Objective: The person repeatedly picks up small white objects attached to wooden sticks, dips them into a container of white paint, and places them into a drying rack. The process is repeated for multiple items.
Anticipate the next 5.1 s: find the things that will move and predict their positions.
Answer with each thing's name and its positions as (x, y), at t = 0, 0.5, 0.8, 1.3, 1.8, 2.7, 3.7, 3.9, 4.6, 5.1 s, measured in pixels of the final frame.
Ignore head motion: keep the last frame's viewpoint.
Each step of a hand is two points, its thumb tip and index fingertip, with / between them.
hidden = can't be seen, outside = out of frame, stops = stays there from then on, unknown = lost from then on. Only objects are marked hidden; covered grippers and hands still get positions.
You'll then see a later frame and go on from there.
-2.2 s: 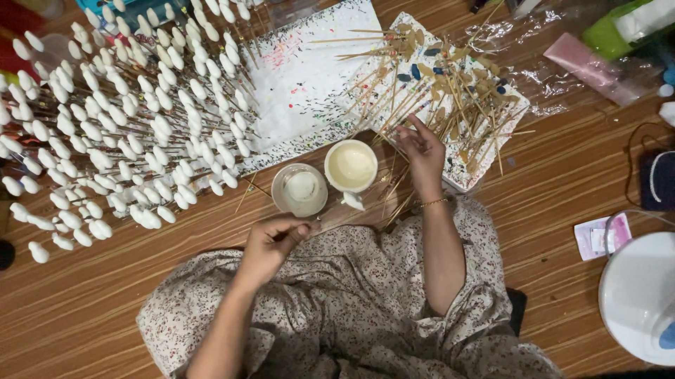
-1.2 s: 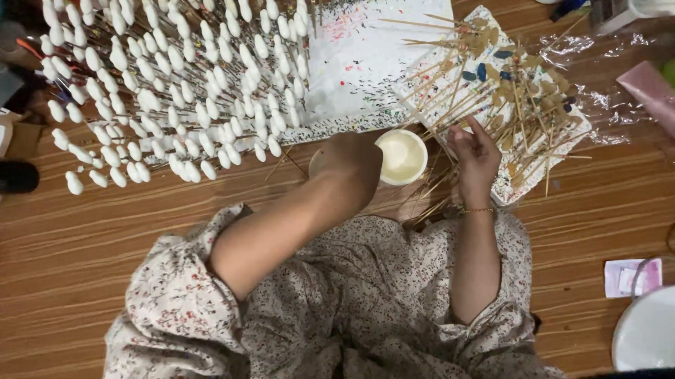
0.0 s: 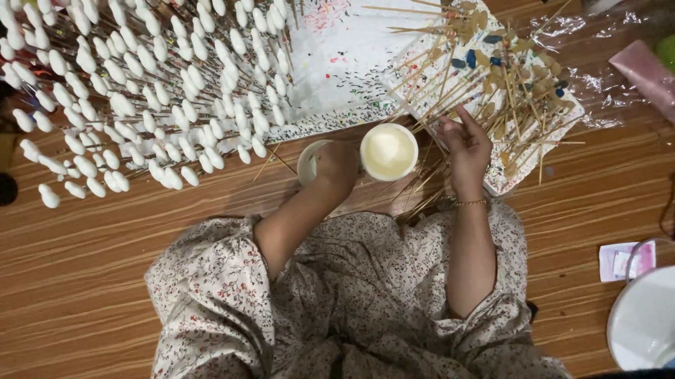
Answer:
wooden stick with white coated tip: hidden (325, 177) (310, 183) (293, 197) (293, 201) (298, 199) (309, 192) (321, 168) outside outside
left hand: (342, 161)/(344, 169) (312, 190)/(311, 191) (305, 203)/(298, 185) (300, 201)/(297, 189) (303, 203)/(299, 190) (302, 207)/(306, 206) (290, 199)/(290, 196) (292, 192)/(293, 189) (309, 159)/(310, 156) (312, 161)/(309, 155)
right hand: (450, 125)/(464, 105) (452, 123)/(466, 103) (450, 133)/(463, 114) (412, 159)/(424, 139) (363, 180)/(368, 165) (312, 189)/(313, 180) (328, 182)/(330, 171) (340, 147)/(343, 138) outside outside

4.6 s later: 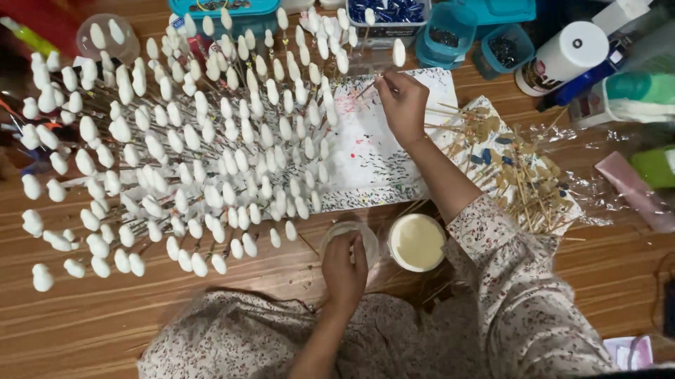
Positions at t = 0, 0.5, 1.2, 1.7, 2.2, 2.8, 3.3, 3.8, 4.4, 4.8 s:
wooden stick with white coated tip: (378, 79) (362, 68) (358, 63) (354, 61) (357, 64) (357, 72) hidden hidden hidden hidden
left hand: (358, 237)/(358, 233) (360, 239)/(356, 232) (363, 239)/(352, 218) (361, 237)/(353, 218) (362, 237)/(354, 218) (365, 236)/(360, 218) (409, 256)/(409, 237) (478, 252)/(481, 236) (462, 222)/(459, 222) (487, 276)/(473, 264)
right hand: (379, 79)/(382, 75) (365, 72)/(365, 67) (361, 68)/(367, 74) (359, 69)/(358, 67) (360, 72)/(363, 71) (418, 143)/(424, 124) (468, 240)/(479, 226) (512, 232)/(519, 219) (511, 221)/(519, 211) (555, 220)/(571, 209)

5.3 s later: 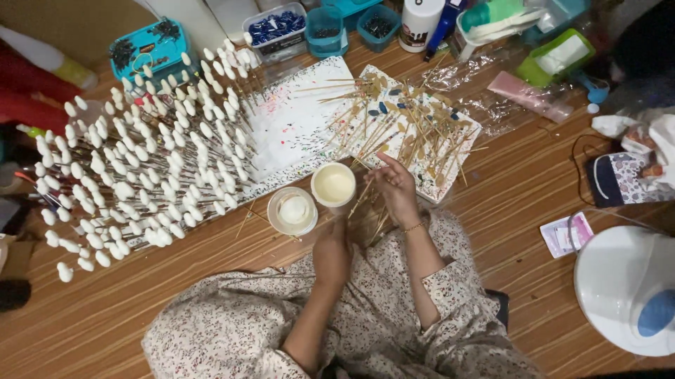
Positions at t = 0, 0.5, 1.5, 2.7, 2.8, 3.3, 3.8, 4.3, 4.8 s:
wooden stick with tan tip, coated white: (352, 207) (334, 204) hidden (318, 203) (326, 207) (322, 202) (319, 202) (322, 209) (325, 209)
left hand: (348, 235)/(346, 218) (319, 224)/(323, 224) (348, 183)/(349, 191) (307, 229)/(308, 228) (313, 228)/(313, 228) (307, 231)/(308, 226) (301, 233)/(302, 230) (311, 230)/(310, 230) (311, 232)/(311, 224)

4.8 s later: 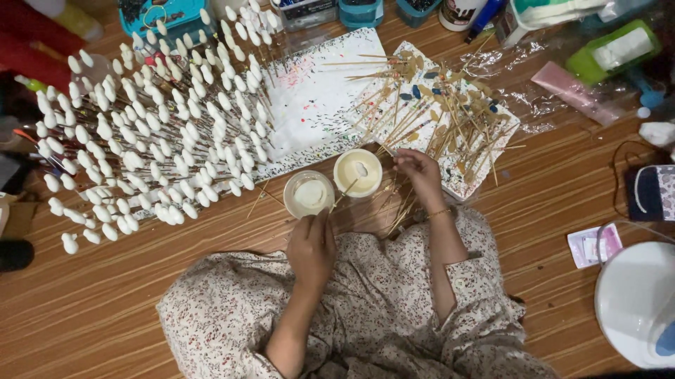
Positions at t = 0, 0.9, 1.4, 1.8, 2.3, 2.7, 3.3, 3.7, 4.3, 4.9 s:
wooden stick with tan tip, coated white: (342, 196) (327, 200) (314, 246) hidden hidden hidden hidden hidden (304, 207) (297, 210)
left hand: (326, 219)/(326, 210) (310, 219)/(309, 214) (291, 250)/(295, 249) (307, 188)/(310, 189) (328, 197)/(333, 192) (321, 200)/(321, 195) (332, 188)/(329, 183) (334, 191)/(329, 185) (293, 237)/(294, 225) (292, 236)/(287, 225)
right hand: (402, 161)/(402, 149) (405, 162)/(405, 151) (406, 161)/(405, 150) (405, 165)/(402, 154) (406, 166)/(404, 156) (407, 167)/(404, 158) (409, 167)/(406, 158) (413, 168)/(410, 159) (407, 176)/(410, 165) (329, 215)/(325, 205)

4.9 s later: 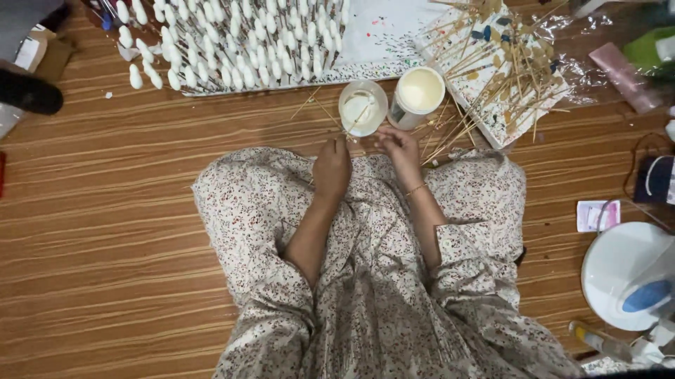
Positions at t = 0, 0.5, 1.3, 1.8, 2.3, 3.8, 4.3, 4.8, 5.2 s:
wooden stick with tan tip, coated white: (354, 123) (360, 128) (360, 131) (360, 139) (367, 139) outside outside stops
left hand: (342, 148)/(342, 135) (349, 149)/(345, 149) (350, 155)/(348, 155) (326, 130)/(323, 127) (326, 127)/(325, 125) (368, 81)/(368, 73) stops
right hand: (383, 137)/(381, 127) (367, 131)/(370, 127) (360, 128)/(363, 124) (358, 134)/(361, 126) (365, 129)/(367, 120) outside outside outside outside

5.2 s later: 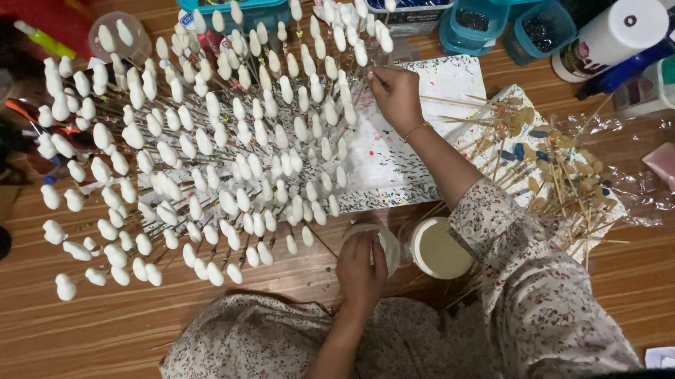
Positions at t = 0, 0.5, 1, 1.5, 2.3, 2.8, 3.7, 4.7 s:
wooden stick with small brownish tip: hidden hidden hidden hidden hidden (466, 177) (474, 262) hidden
left hand: (376, 243)/(375, 232) (378, 245)/(378, 233) (379, 245)/(380, 233) (403, 249)/(406, 245) (466, 186)/(462, 185) (478, 183)/(474, 185) (460, 276)/(464, 280) (410, 210)/(410, 214)
right hand: (371, 77)/(370, 78) (368, 79)/(365, 75) (378, 94)/(377, 75) (498, 226)/(506, 202) (536, 223)/(546, 208) (549, 219)/(559, 204) (514, 237)/(546, 194) (500, 212)/(512, 186)

